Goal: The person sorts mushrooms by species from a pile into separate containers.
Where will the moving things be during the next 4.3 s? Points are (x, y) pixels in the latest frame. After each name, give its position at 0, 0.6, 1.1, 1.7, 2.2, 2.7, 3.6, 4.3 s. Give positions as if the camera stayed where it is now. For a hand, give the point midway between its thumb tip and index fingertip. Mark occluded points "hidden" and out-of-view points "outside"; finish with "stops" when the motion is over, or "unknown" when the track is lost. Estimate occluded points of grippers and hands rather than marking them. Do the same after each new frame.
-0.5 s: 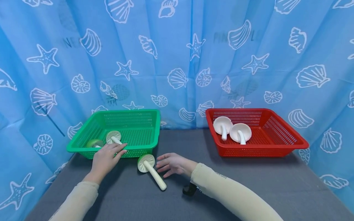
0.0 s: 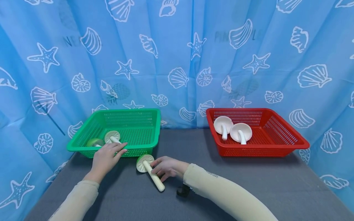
green-capped mushroom with a long white stem: (149, 169) (151, 170) (153, 154) (151, 136) (145, 128) (143, 122) (143, 125) (138, 135)
right hand: (154, 170) (155, 174) (157, 158) (155, 139) (149, 129) (146, 123) (148, 127) (161, 127)

